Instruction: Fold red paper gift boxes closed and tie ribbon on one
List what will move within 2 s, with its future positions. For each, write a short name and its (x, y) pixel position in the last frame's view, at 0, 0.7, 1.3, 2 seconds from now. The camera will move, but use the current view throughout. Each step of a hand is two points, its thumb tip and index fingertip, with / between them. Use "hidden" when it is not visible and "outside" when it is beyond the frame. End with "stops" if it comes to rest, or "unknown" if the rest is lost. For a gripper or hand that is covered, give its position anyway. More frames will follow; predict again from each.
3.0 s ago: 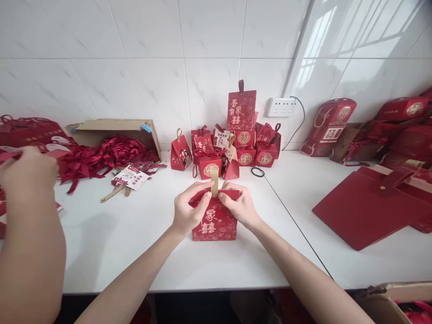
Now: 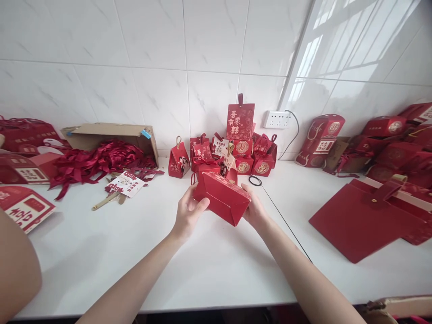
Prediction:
red floral gift box with Chinese characters and gold loop: (221, 197) (232, 206) (234, 208) (231, 193)
left hand: (207, 197)/(206, 184) (227, 222)/(225, 210) (228, 227)/(225, 211) (223, 215)/(206, 181)
right hand: (239, 179)/(233, 184) (260, 175)/(259, 189) (263, 173)/(261, 190) (246, 175)/(240, 182)

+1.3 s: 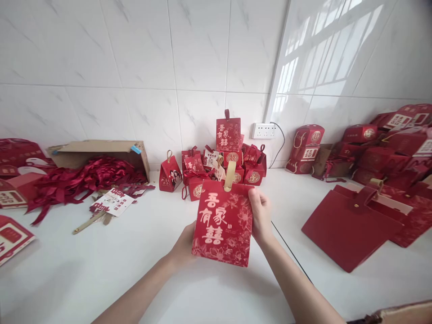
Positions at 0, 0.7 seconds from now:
red floral gift box with Chinese characters and gold loop: (223, 223) (221, 207)
left hand: (218, 244)/(215, 226) (213, 230)/(196, 195)
right hand: (249, 186)/(249, 202) (235, 187)/(230, 195)

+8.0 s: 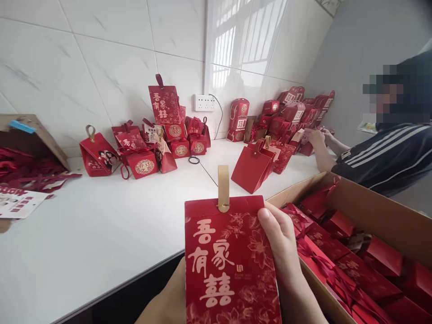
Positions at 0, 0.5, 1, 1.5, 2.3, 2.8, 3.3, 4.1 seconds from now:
red floral gift box with Chinese characters and gold loop: (229, 265) (240, 259) (250, 254) (275, 249) (295, 274) (298, 275) (347, 243) (401, 219)
right hand: (256, 206)/(251, 227) (265, 204)/(256, 222) (277, 207)/(265, 221) (313, 284)/(294, 239) outside/(315, 275) outside/(313, 271) (372, 255)/(323, 263) (378, 222)/(378, 226)

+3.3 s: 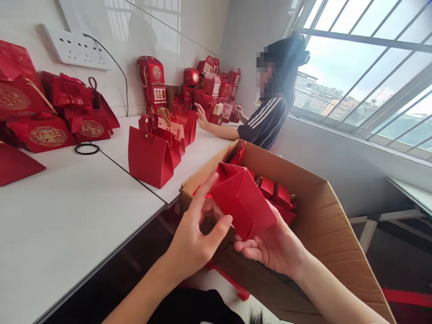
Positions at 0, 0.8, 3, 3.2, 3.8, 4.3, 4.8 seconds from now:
red floral gift box with Chinese characters and gold loop: (242, 200) (272, 166) hidden hidden hidden hidden hidden
plain red gift box with window and red loop: (149, 157) (149, 157) (149, 157) (116, 167) hidden outside outside
left hand: (228, 215)/(214, 176) (219, 212)/(216, 211) (116, 207)/(123, 195) (17, 208)/(33, 199) outside outside outside
right hand: (257, 200)/(230, 223) (263, 172)/(264, 175) (183, 157)/(185, 148) (153, 151)/(157, 149) outside outside outside

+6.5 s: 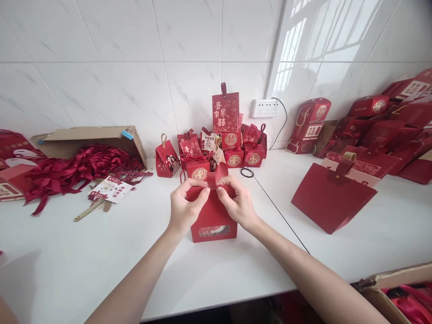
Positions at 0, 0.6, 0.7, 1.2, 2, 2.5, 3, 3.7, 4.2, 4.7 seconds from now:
plain red gift box with window and red loop: (214, 216) (214, 216) (214, 215) (213, 217) (229, 180) (222, 182) (217, 177) (212, 188) (229, 177) (220, 187)
left hand: (207, 187)/(206, 187) (209, 188)/(206, 189) (209, 187)/(205, 188) (209, 188)/(205, 189) (219, 200)/(201, 173) (215, 195)/(205, 180) (217, 199)/(196, 176) (206, 189)/(196, 174) (226, 204)/(221, 188) unknown
right hand: (219, 187)/(218, 188) (221, 187)/(219, 190) (221, 187)/(219, 190) (218, 189)/(219, 190) (256, 163)/(256, 169) (250, 163)/(252, 160) (241, 172)/(237, 168) (230, 173)/(219, 180) (253, 161)/(241, 165) (242, 171)/(237, 176)

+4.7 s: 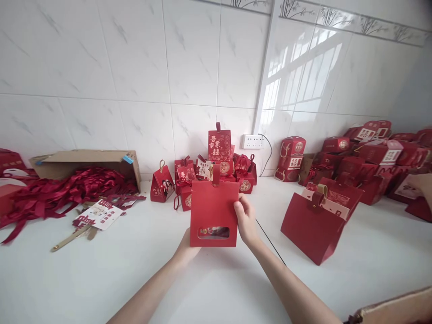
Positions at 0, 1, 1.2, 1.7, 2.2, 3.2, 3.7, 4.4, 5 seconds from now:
plain red gift box with window and red loop: (214, 214) (216, 208) (212, 213) (220, 204) (220, 209) (218, 204) (221, 205) (211, 214) (215, 200)
right hand: (234, 199)/(230, 204) (236, 194)/(225, 199) (229, 199)/(218, 200) (242, 195)/(236, 203) (243, 197)/(235, 199) (240, 193)/(235, 197) (232, 203)/(232, 202) (229, 200)/(219, 201) (239, 196)/(229, 197)

